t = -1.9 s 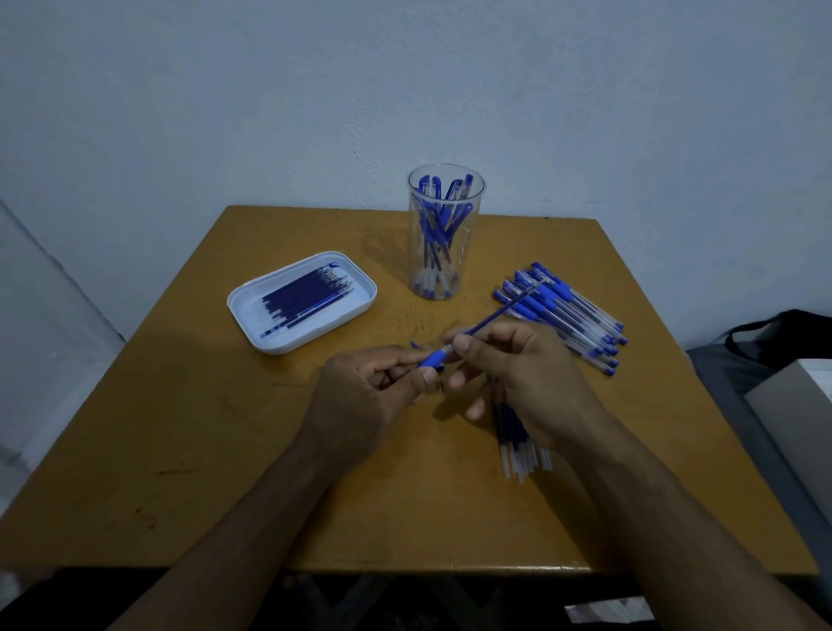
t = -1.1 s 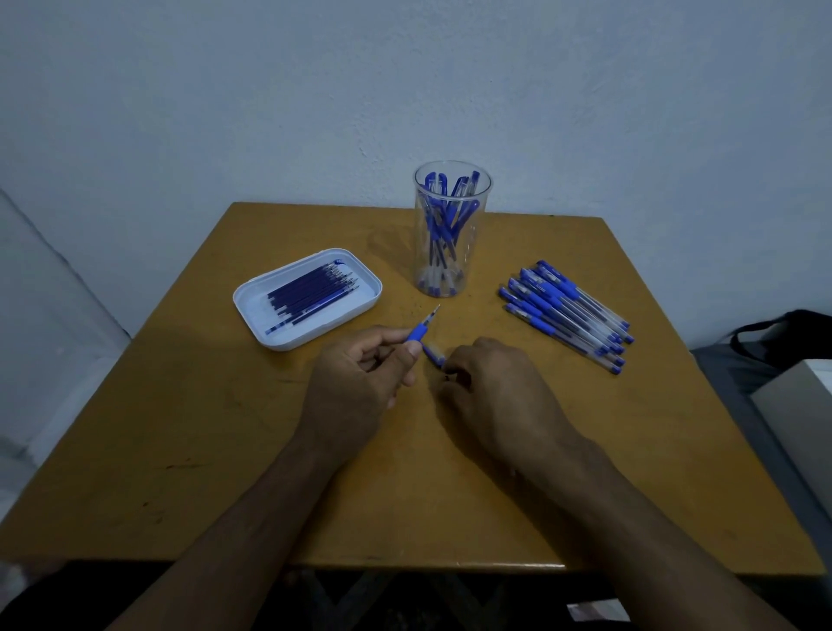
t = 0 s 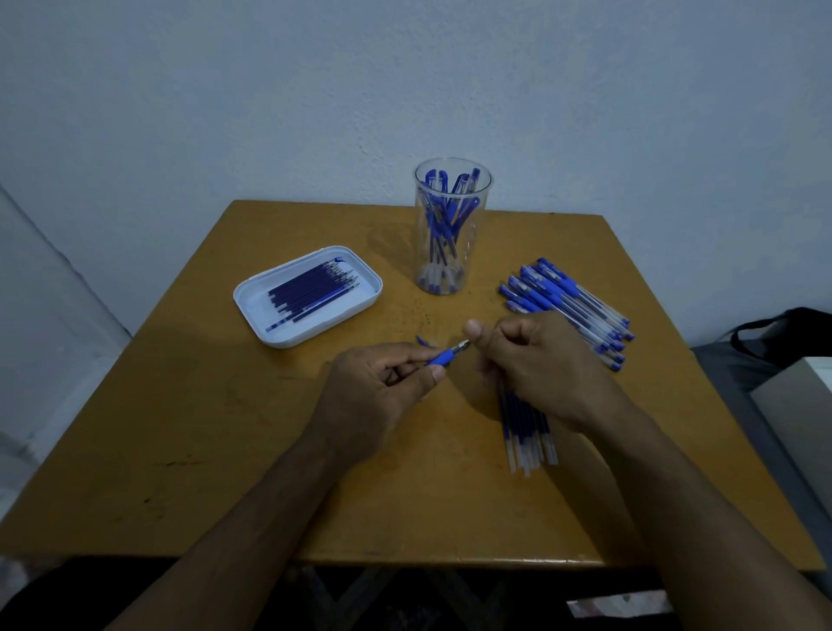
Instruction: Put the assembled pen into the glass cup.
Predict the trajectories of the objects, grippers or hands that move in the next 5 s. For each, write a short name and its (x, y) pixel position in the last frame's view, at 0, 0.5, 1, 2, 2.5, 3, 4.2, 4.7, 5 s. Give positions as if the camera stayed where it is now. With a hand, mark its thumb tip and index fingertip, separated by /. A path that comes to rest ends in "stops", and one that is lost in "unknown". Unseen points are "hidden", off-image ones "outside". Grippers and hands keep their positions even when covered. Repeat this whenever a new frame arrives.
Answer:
clear pen with blue grip: (424, 368) (424, 367) (425, 368) (391, 339) (414, 355) (426, 357) (508, 168) (454, 187) (447, 226)
clear and blue pen cap: (429, 347) (429, 347) (429, 347) (432, 351) (477, 317) (468, 330) (569, 110) (471, 122) hidden
small metal pen tip: (464, 345) (465, 344) (463, 348) (419, 301) (452, 325) hidden hidden hidden hidden
left hand: (436, 370)/(443, 349) (436, 371)/(442, 349) (439, 373)/(443, 346) (399, 336)/(402, 315) (424, 356)/(430, 330) (431, 361)/(437, 329) (444, 337)/(439, 305) stops
right hand: (468, 324)/(479, 365) (464, 336)/(460, 340) (466, 345)/(460, 346) (437, 347)/(435, 338) (483, 314)/(494, 304) (475, 327)/(481, 315) (548, 143)/(571, 101) (472, 132)/(466, 119) (465, 175)/(462, 180)

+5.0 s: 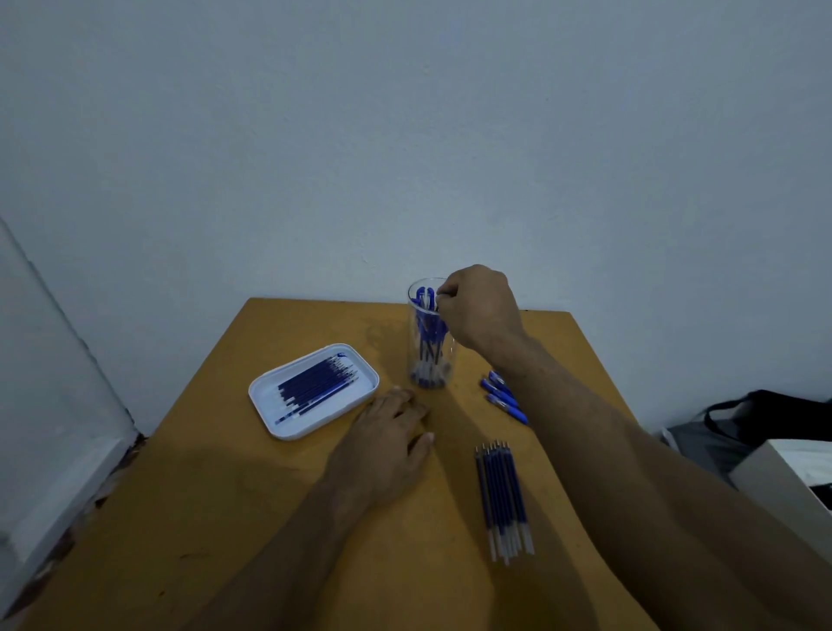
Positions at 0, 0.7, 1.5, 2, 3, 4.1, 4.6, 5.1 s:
clear pen with blue grip: hidden hidden (522, 387) (420, 463) (406, 459) (386, 445) (402, 470) (401, 465)
clear and blue pen cap: hidden hidden (490, 360) (455, 420) (442, 441) (417, 447) stops
small metal pen tip: hidden hidden hidden hidden hidden (414, 420) (437, 456) (438, 448)
left hand: (431, 429)/(426, 398) (432, 428)/(425, 397) (431, 428)/(426, 398) (405, 430)/(415, 446) (419, 460)/(425, 466) (398, 438)/(407, 430) (428, 466)/(429, 443) (421, 458)/(427, 447)
right hand: (448, 296)/(446, 297) (515, 393)/(515, 391) (498, 376)/(503, 361) (437, 423)/(448, 410) (439, 441)/(434, 440) (433, 459)/(415, 433) (432, 429)/(442, 462) (425, 452)/(427, 435)

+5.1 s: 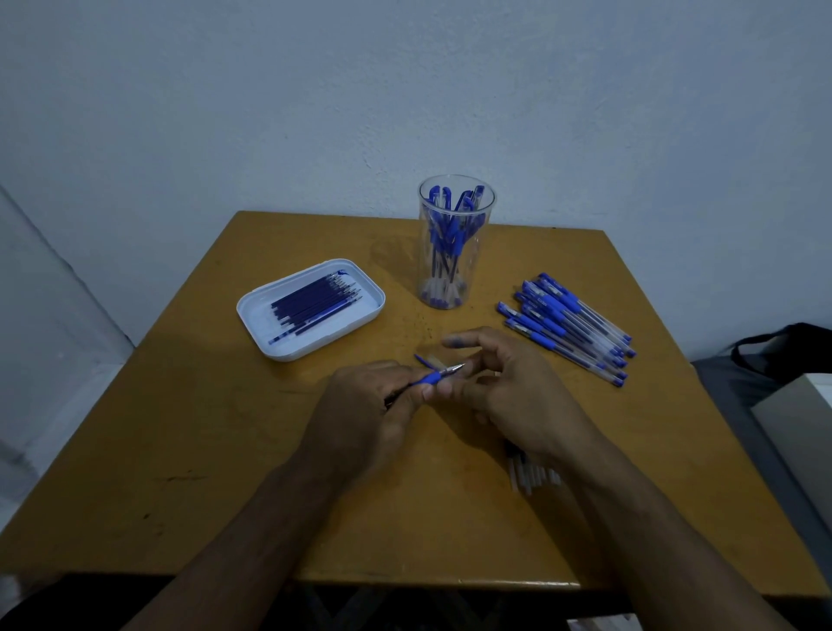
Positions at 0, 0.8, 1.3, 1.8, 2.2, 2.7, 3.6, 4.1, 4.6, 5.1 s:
clear pen with blue grip: (411, 388) (409, 385) (392, 359) (395, 362) (400, 367) (409, 379) (401, 370) stops
small metal pen tip: (454, 370) (451, 371) (441, 385) (439, 392) stops
blue ink refill: hidden hidden (401, 349) (406, 354) (412, 359) (493, 331) (493, 394) (493, 427) hidden hidden
bunch of blue ink refills: (525, 450) (525, 450) (525, 450) (525, 450) (525, 450) (525, 450) (518, 440) (514, 434) stops
left hand: (434, 381)/(440, 369) (433, 381)/(437, 365) (405, 353)/(410, 342) (406, 360)/(412, 344) (414, 366)/(420, 357) (416, 378)/(427, 364) (411, 366)/(417, 355) (410, 365)/(414, 353) (411, 365)/(414, 352) (410, 365)/(416, 359)
right hand: (438, 374)/(441, 355) (446, 353)/(447, 363) (439, 376)/(435, 367) (435, 389)/(432, 376) (437, 360)/(432, 351) (545, 294)/(522, 299) (468, 383)/(473, 361) (472, 405)/(468, 379) (483, 406)/(477, 382) (483, 406)/(477, 385)

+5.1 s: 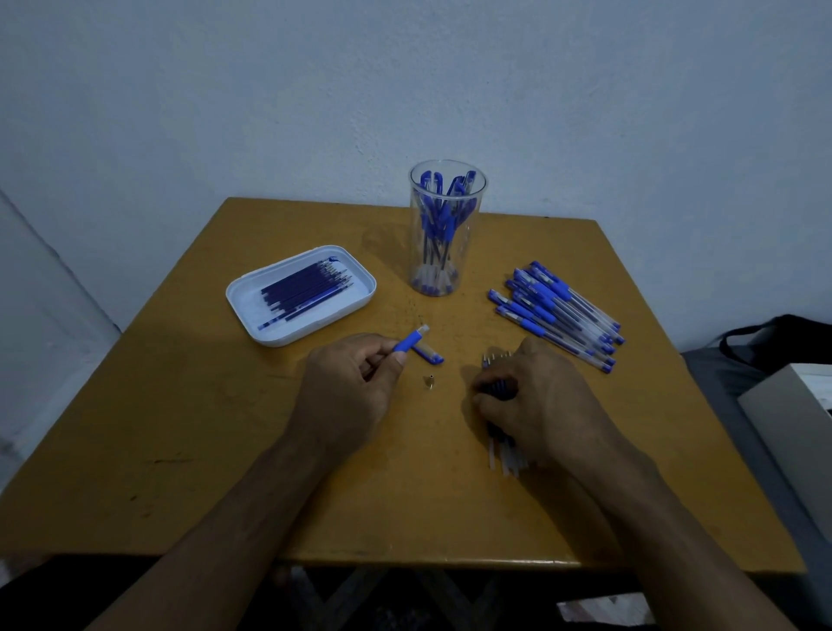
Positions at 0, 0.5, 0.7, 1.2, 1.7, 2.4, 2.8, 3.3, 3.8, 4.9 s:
clear pen with blue grip: (393, 355) (289, 309) (219, 301) (165, 293) (189, 291) (351, 334) (391, 353) (397, 358) (398, 358) (387, 342)
blue ink refill: hidden hidden hidden (300, 310) (292, 308) (427, 297) (494, 289) (498, 291) (499, 292) (396, 333)
left hand: (400, 350)/(406, 344) (293, 301)/(303, 299) (223, 292)/(239, 296) (170, 280)/(186, 288) (198, 281)/(208, 290) (360, 332)/(369, 337) (402, 353)/(414, 349) (406, 359)/(419, 347) (406, 360)/(421, 345) (394, 342)/(405, 335)
right hand: (472, 390)/(467, 370) (396, 357)/(391, 334) (331, 304)/(317, 290) (306, 303)/(295, 301) (309, 302)/(294, 296) (412, 315)/(400, 314) (487, 289)/(469, 293) (490, 290)/(475, 301) (494, 289)/(478, 300) (447, 332)/(441, 347)

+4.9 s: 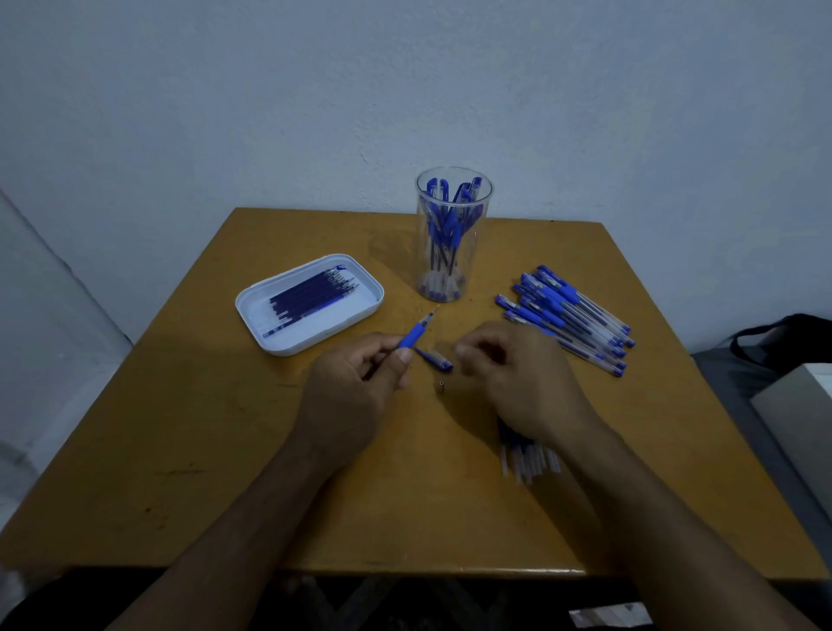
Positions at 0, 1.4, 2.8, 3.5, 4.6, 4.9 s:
clear pen with blue grip: (397, 350) (414, 370) (386, 347) (390, 348) (428, 357) (426, 360)
clear and blue pen cap: (435, 359) (435, 359) (435, 359) (467, 331) stops
small metal pen tip: (439, 386) (460, 344) (421, 311) (426, 310) hidden hidden
left hand: (404, 350)/(415, 343) (420, 375)/(429, 351) (395, 345)/(394, 323) (398, 347)/(401, 325) (434, 363)/(441, 330) (431, 364)/(438, 333)
right hand: (457, 339)/(451, 354) (456, 340)/(450, 335) (452, 333)/(454, 320) (460, 327)/(462, 319) (474, 329)/(480, 311) (466, 332)/(474, 312)

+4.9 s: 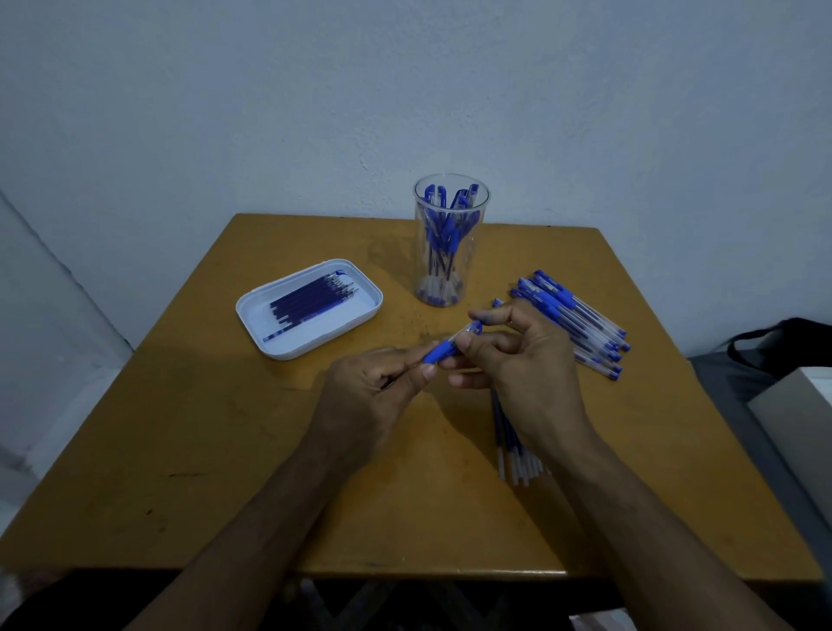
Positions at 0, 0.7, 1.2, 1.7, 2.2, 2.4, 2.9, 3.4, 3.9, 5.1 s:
clear pen with blue grip: (424, 363) (506, 171) (449, 220) hidden hidden hidden hidden hidden hidden hidden
clear and blue pen cap: (467, 334) (556, 129) (466, 162) hidden hidden hidden hidden hidden hidden hidden
capped clear pen with blue grip: (553, 335) (553, 335) (553, 335) (553, 335) (548, 335) (524, 359) (531, 361) (536, 348) (527, 341) (416, 370)
left hand: (429, 367)/(436, 337) (447, 354)/(441, 319) (441, 354)/(435, 320) (440, 354)/(434, 318) (443, 353)/(436, 316) (443, 352)/(435, 316) (444, 354)/(435, 317) (444, 355)/(436, 317) (430, 343)/(427, 312) (427, 373)/(436, 375)
right hand: (463, 335)/(471, 316) (537, 147)/(565, 110) (458, 166)/(457, 144) (490, 176)/(488, 177) (510, 303)/(517, 307) (504, 304)/(512, 308) (498, 300)/(509, 295) (512, 320)/(516, 316) (491, 284)/(484, 285) (448, 354)/(443, 356)

